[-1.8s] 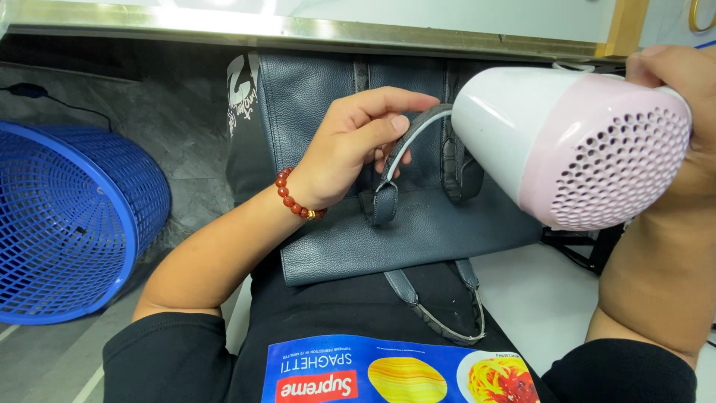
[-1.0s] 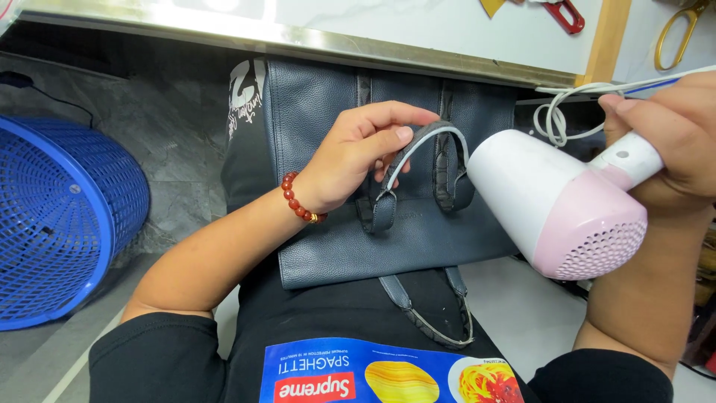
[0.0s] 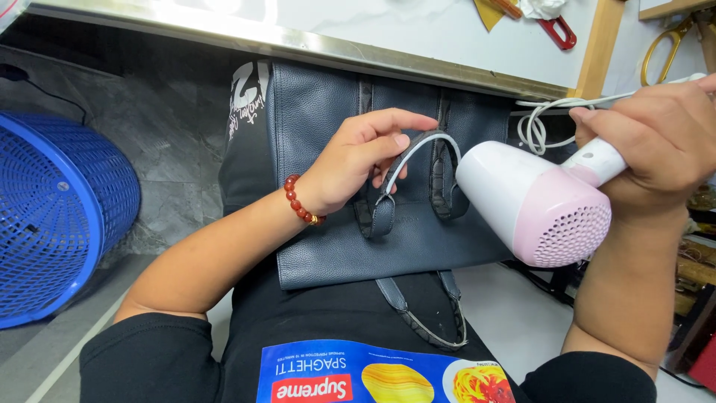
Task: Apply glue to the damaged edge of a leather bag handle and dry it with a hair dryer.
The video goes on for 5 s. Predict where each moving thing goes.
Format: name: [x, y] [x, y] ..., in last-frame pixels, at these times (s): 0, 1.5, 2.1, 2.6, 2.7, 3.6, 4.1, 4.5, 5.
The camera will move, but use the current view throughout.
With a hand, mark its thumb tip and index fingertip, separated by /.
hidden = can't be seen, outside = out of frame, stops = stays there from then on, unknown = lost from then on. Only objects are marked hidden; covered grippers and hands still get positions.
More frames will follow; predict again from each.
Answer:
white and pink hair dryer: [543, 201] [477, 242] [528, 180] [538, 171] [542, 167] [551, 203] [540, 211] [532, 202] [529, 202]
left hand: [404, 140]/[432, 126] [409, 143]/[435, 130] [409, 143]/[435, 132] [407, 143]/[432, 132] [406, 142]/[431, 132] [398, 139]/[424, 129] [393, 137]/[417, 126] [387, 138]/[412, 121] [377, 130]/[401, 119]
right hand: [577, 119]/[586, 115] [513, 151]/[512, 144] [557, 112]/[575, 91] [564, 122]/[590, 108] [561, 125]/[590, 109] [571, 142]/[587, 136] [565, 136]/[576, 131] [563, 140]/[576, 140] [549, 186]/[562, 188]

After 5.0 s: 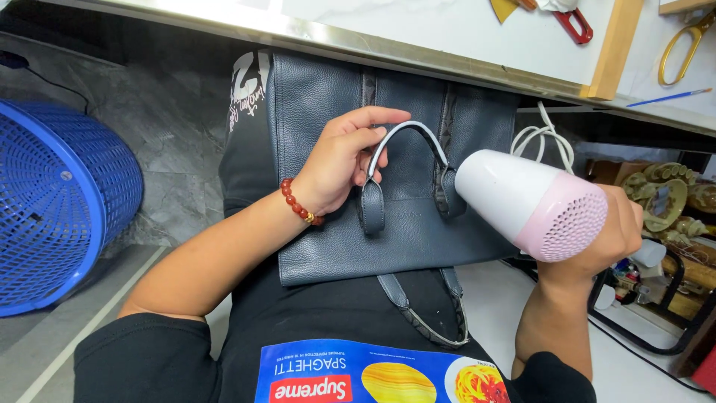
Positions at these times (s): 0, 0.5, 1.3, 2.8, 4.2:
white and pink hair dryer: [533, 204] [512, 179] [510, 171] [521, 137] [506, 215]
dark blue leather bag: [394, 177] [394, 178] [397, 177] [415, 177] [401, 177]
left hand: [381, 128]/[405, 117] [384, 133]/[409, 122] [385, 132]/[409, 121] [386, 177]/[405, 121] [385, 204]/[389, 180]
right hand: [554, 188]/[567, 191] [541, 161]/[555, 167] [549, 156]/[558, 156] [537, 128]/[563, 141] [525, 171]/[531, 164]

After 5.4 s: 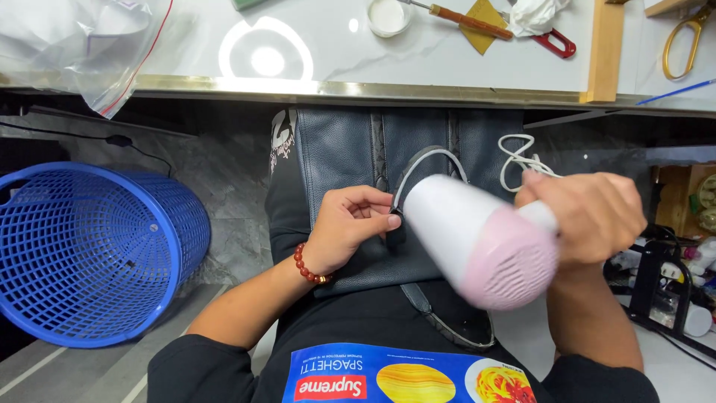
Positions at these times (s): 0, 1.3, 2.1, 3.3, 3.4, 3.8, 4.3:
white and pink hair dryer: [483, 238] [502, 259] [521, 273] [532, 250] [478, 267] [511, 189] [434, 207]
dark blue leather bag: [408, 196] [410, 197] [402, 194] [402, 194] [405, 192] [408, 195] [404, 155]
left hand: [393, 222]/[395, 206] [400, 231]/[401, 212] [400, 224]/[393, 226] [397, 218]/[392, 222] [397, 217]/[393, 222] [391, 215]/[386, 232] [386, 210]/[390, 224]
right hand: [526, 178]/[538, 175] [537, 187]/[545, 189] [547, 200]/[558, 204] [544, 200]/[544, 197] [527, 199]/[531, 197] [520, 173]/[542, 174] [461, 174]/[492, 156]

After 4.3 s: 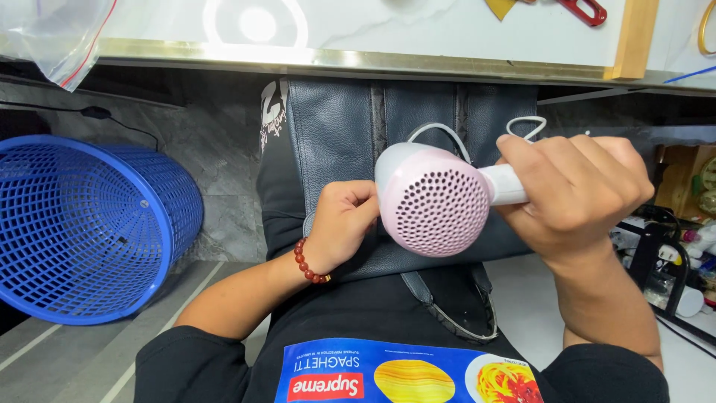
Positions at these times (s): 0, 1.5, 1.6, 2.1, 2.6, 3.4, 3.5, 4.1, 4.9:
white and pink hair dryer: [442, 197] [492, 133] [501, 135] [534, 173] [501, 111] [522, 127] [535, 134] [461, 168] [532, 128]
dark blue leather bag: [408, 137] [419, 186] [418, 186] [418, 185] [418, 186] [420, 186] [421, 188] [419, 220] [427, 188]
left hand: [388, 197]/[392, 212] [389, 196]/[386, 215] [389, 196]/[386, 215] [387, 193]/[382, 212] [384, 191]/[376, 210] [382, 189]/[394, 195] [383, 189]/[394, 194] [386, 190]/[394, 197] [386, 187]/[392, 200]
right hand: [474, 161]/[511, 141] [543, 122]/[569, 107] [552, 124]/[573, 109] [577, 151]/[592, 152] [523, 97]/[564, 90] [560, 102]/[591, 101] [562, 115]/[602, 107] [498, 135]/[533, 112] [560, 112]/[597, 109]

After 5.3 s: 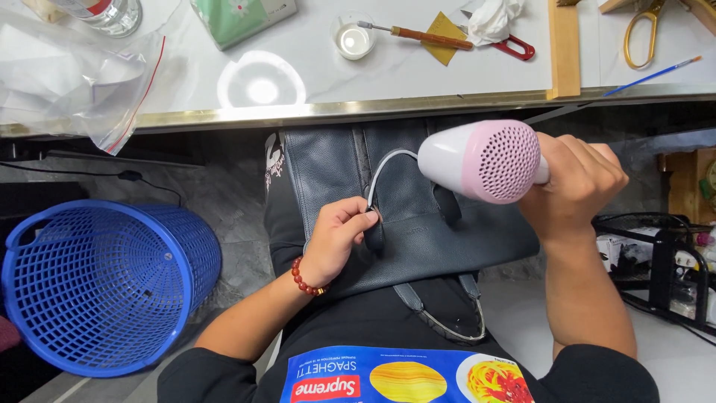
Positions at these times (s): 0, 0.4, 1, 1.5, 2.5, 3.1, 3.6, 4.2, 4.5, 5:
white and pink hair dryer: [483, 160] [470, 176] [517, 211] [502, 204] [507, 181] [476, 185] [438, 182] [443, 157] [474, 148] [486, 177]
dark blue leather bag: [403, 209] [400, 213] [394, 214] [388, 213] [393, 211] [387, 208] [381, 205] [388, 208] stops
right hand: [506, 140]/[527, 145] [502, 142]/[516, 153] [535, 174]/[551, 171] [524, 161]/[533, 145] [526, 139]/[535, 132] [480, 144]/[497, 127] [448, 145]/[465, 128] [468, 129]/[487, 120] [515, 129]/[522, 124] [505, 144]/[522, 139]

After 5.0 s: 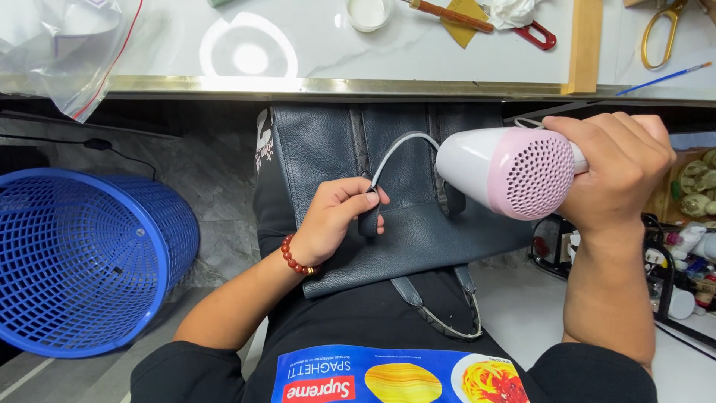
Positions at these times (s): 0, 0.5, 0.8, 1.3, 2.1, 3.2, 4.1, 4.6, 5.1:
white and pink hair dryer: [509, 170] [552, 133] outside outside outside hidden hidden hidden hidden
left hand: [373, 197]/[387, 203] [372, 192]/[384, 199] [372, 188]/[384, 195] [373, 189]/[385, 195] [377, 188]/[389, 194] [389, 220]/[391, 220] [389, 219]/[392, 224] [385, 219]/[393, 220] [373, 203]/[392, 210]
right hand: [534, 136]/[554, 131] [567, 138]/[618, 114] [664, 125]/[711, 109] [708, 87]/outside outside [392, 243]/[397, 199] [482, 232]/[462, 216] [484, 226]/[475, 224] [455, 210]/[453, 185]

